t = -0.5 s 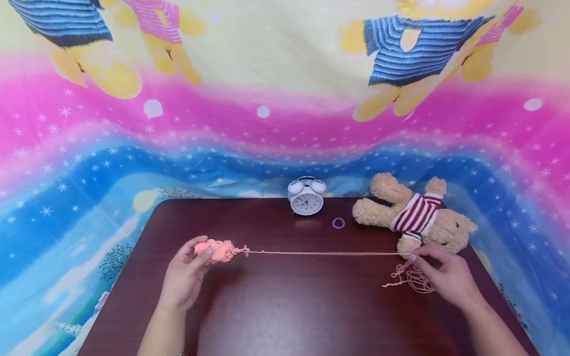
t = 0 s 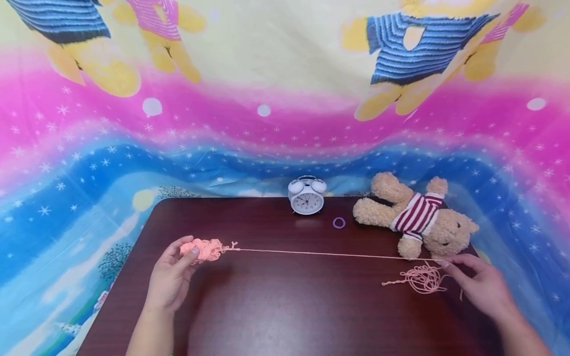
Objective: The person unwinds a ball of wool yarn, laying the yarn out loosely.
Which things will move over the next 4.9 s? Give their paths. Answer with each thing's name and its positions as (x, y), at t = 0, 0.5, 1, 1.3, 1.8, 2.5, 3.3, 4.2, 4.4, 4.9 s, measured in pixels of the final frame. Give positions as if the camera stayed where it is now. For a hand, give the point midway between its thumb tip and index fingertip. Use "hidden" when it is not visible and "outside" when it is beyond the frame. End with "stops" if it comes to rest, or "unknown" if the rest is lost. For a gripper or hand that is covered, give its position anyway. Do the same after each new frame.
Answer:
peach ball of wool yarn: (202, 249) (190, 249) (187, 246) (191, 244) (203, 234) (225, 228) (224, 230) (225, 244) (224, 246) (214, 248)
left hand: (193, 242) (180, 242) (176, 240) (180, 237) (192, 227) (214, 219) (214, 223) (226, 240) (225, 241) (216, 242)
right hand: (438, 262) (454, 266) (442, 269) (429, 264) (365, 256) (296, 265) (284, 267) (296, 273) (302, 274) (324, 268)

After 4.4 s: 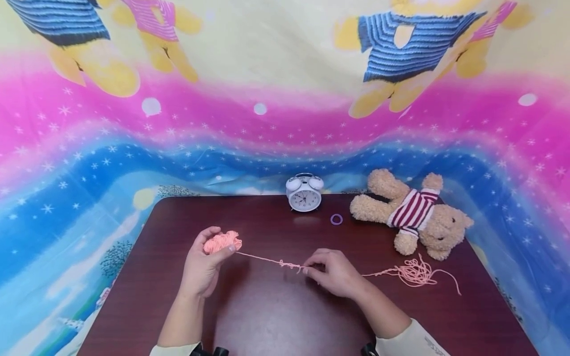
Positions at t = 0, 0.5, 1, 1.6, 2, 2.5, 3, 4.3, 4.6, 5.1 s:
peach ball of wool yarn: (223, 242) (213, 244) (203, 244) (193, 244) (187, 244) (185, 245) (184, 245) (187, 248) (190, 247) (193, 242)
left hand: (224, 238) (215, 239) (204, 239) (194, 239) (187, 239) (185, 240) (183, 240) (180, 239) (184, 238) (193, 239)
right hand: (299, 269) (321, 264) (353, 260) (395, 255) (421, 254) (446, 258) (459, 256) (456, 260) (444, 264) (414, 250)

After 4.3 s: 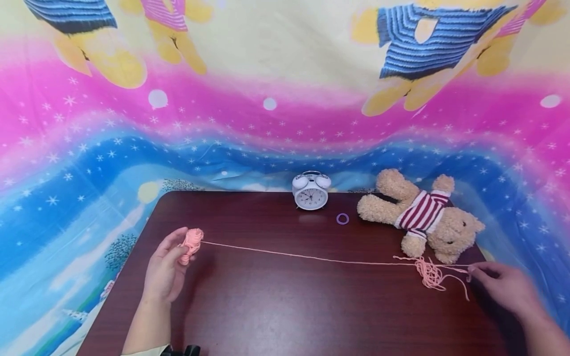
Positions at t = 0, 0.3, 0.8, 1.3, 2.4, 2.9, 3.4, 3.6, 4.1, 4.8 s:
peach ball of wool yarn: (191, 244) (195, 243) (198, 239) (204, 236) (228, 241) (237, 244) (239, 248) (240, 251) (242, 258) (236, 253)
left hand: (185, 235) (189, 234) (198, 235) (200, 233) (220, 229) (229, 233) (231, 238) (233, 241) (234, 246) (229, 242)
right hand: (465, 265) (453, 268) (423, 254) (387, 245) (304, 251) (269, 259) (270, 256) (278, 249) (297, 238) (325, 230)

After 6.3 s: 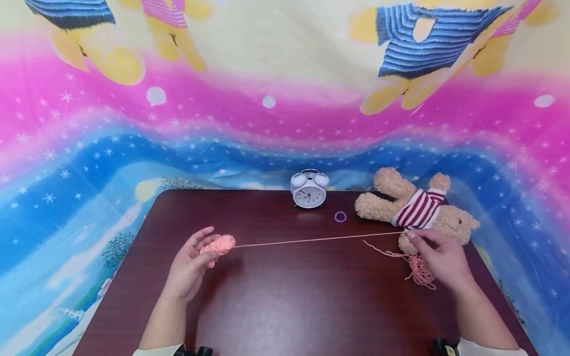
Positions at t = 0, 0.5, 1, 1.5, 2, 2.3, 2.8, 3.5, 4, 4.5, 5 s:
peach ball of wool yarn: (219, 246) (214, 259) (207, 247) (199, 239) (185, 238) (179, 239) (189, 239) (206, 244) (219, 244) (228, 246) (236, 246)
left hand: (212, 239) (210, 247) (199, 239) (186, 233) (167, 232) (162, 232) (176, 231) (188, 227) (198, 225) (208, 229) (219, 225)
right hand: (404, 233) (421, 227) (433, 233) (450, 242) (469, 252) (473, 254) (439, 265) (396, 254) (344, 251) (302, 257) (266, 267)

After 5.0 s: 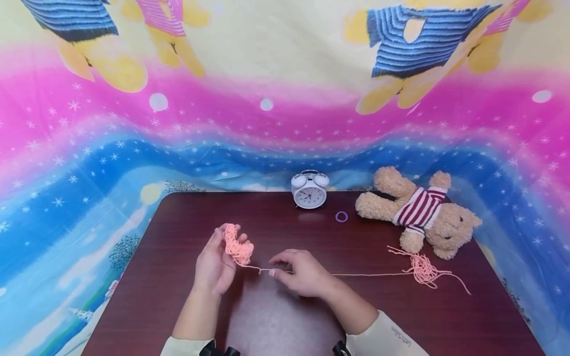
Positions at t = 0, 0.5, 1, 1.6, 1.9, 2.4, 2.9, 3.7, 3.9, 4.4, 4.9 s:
peach ball of wool yarn: (237, 246) (238, 246) (232, 252) (236, 254) (230, 259) (229, 264) (225, 267) (210, 268) (206, 268) (190, 266) (165, 264)
left hand: (221, 226) (232, 234) (228, 239) (231, 238) (228, 241) (230, 243) (228, 243) (213, 245) (209, 245) (192, 242) (165, 240)
right hand: (266, 267) (262, 273) (280, 264) (300, 248) (310, 245) (338, 237) (374, 233) (428, 233) (440, 234) (459, 239) (471, 246)

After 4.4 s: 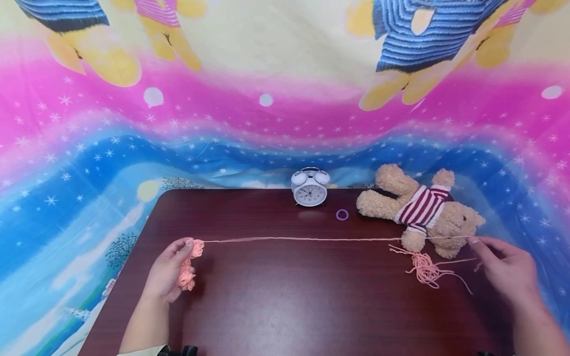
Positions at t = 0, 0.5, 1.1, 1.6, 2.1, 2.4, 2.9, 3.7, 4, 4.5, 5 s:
peach ball of wool yarn: (188, 266) (162, 264) (132, 267) (139, 266) (165, 260) (179, 259) (200, 257) (230, 261) (241, 262) (258, 263) (265, 265)
left hand: (190, 241) (161, 239) (125, 243) (132, 241) (160, 234) (175, 231) (198, 230) (231, 235) (242, 237) (260, 239) (268, 241)
right hand: (463, 239) (474, 246) (485, 250) (472, 254) (436, 255) (430, 254) (411, 245) (351, 241) (329, 243) (297, 250) (279, 255)

